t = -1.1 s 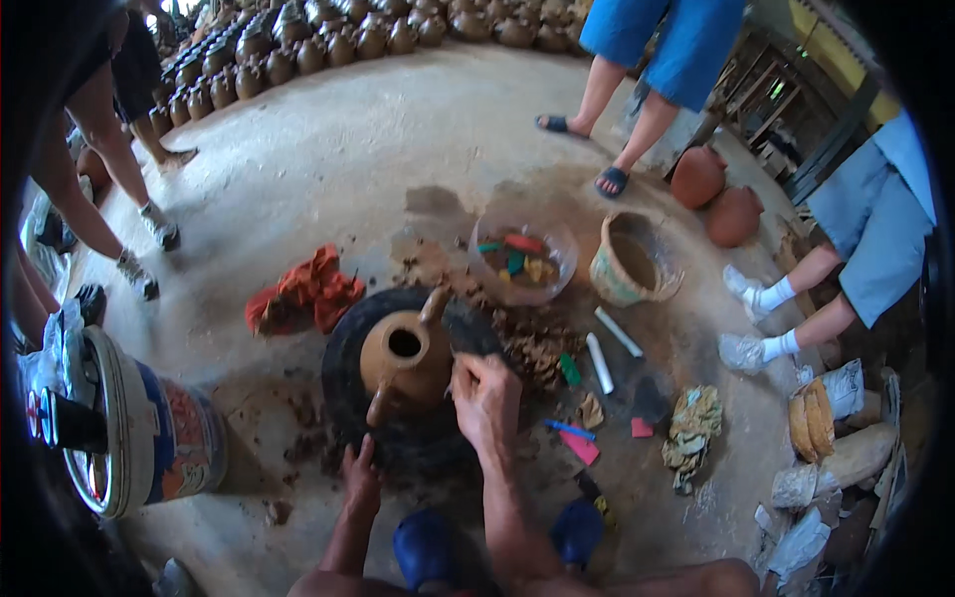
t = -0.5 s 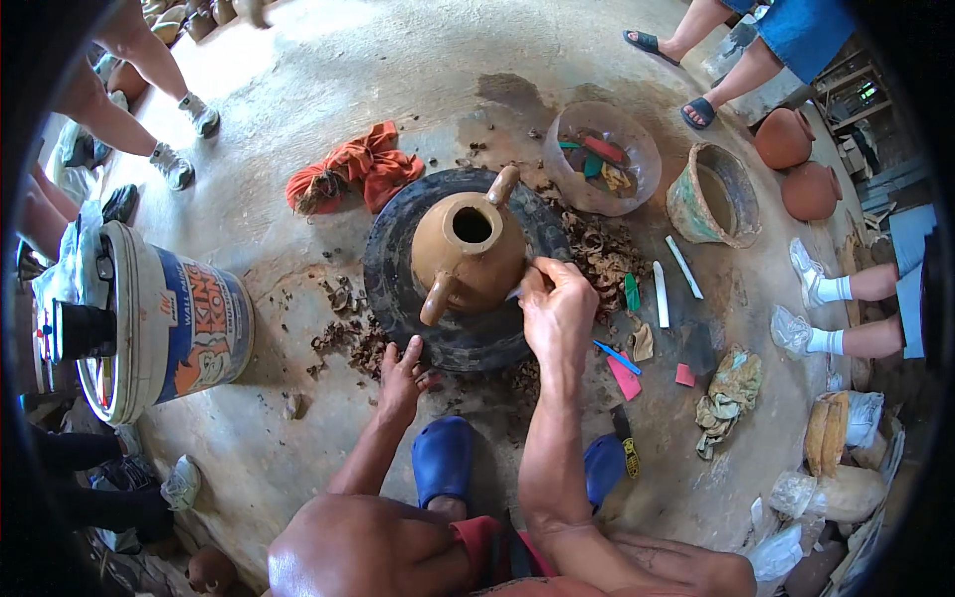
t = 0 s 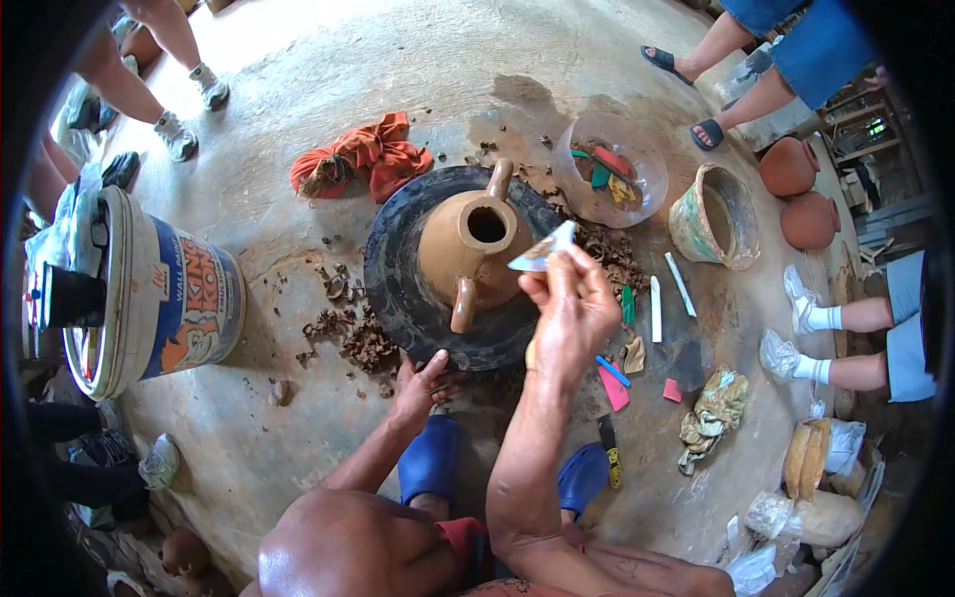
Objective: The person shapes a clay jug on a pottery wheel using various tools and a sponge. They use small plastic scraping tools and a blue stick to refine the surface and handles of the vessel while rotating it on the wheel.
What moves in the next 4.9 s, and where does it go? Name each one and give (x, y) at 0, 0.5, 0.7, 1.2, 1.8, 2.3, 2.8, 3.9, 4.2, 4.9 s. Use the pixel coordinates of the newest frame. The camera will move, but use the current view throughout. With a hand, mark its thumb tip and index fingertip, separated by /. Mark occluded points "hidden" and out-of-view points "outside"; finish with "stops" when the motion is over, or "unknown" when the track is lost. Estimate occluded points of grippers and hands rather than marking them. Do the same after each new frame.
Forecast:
brown clay jug with two handles: (475, 248) (479, 245) (479, 245) (482, 241) (474, 242) (460, 243) (448, 243) (438, 251) stops
small pale plastic scraper: (543, 251) (507, 264) (507, 295) (514, 260) (512, 297) (511, 266) (529, 285) (526, 217) (509, 220) (515, 243)
left hand: (442, 351)/(430, 347) (418, 340)/(412, 337) (419, 341)/(413, 337) (431, 346)/(423, 340) (430, 349)/(423, 342) (388, 319)/(388, 319) (376, 313)/(380, 311) (365, 237)/(376, 240) (364, 229)/(376, 233) (370, 221)/(382, 226)
right hand: (556, 251)/(558, 239) (521, 293)/(508, 268) (524, 316)/(511, 299) (522, 288)/(498, 270) (511, 322)/(499, 305) (520, 288)/(516, 274) (534, 300)/(534, 287) (547, 239)/(546, 220) (529, 238)/(521, 219) (530, 264)/(526, 244)

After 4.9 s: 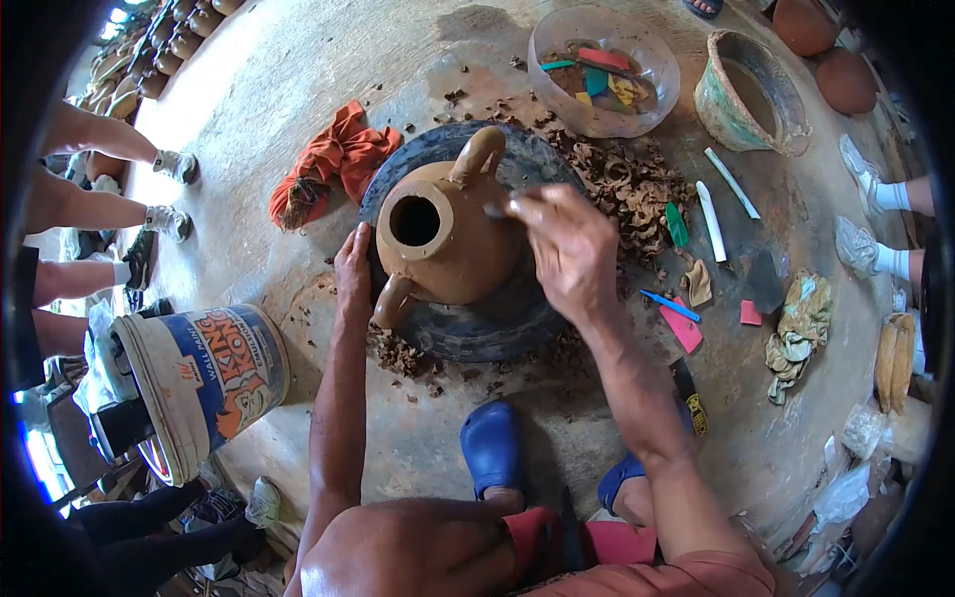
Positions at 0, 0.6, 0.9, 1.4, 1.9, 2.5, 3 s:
small pale plastic scraper: (497, 209) (507, 217) (513, 272) (494, 291) (512, 248) (523, 221) (513, 279)
left hand: (363, 225)/(379, 223) (358, 231)/(375, 228) (360, 241)/(372, 233) (390, 280)/(381, 256) (396, 285)/(377, 260) (387, 296)/(391, 286) (405, 310)/(422, 308)
right hand: (527, 226)/(509, 207) (530, 229)/(510, 212) (531, 277)/(524, 262) (524, 287)/(516, 279) (533, 266)/(518, 247) (541, 236)/(534, 221) (521, 278)/(523, 263)

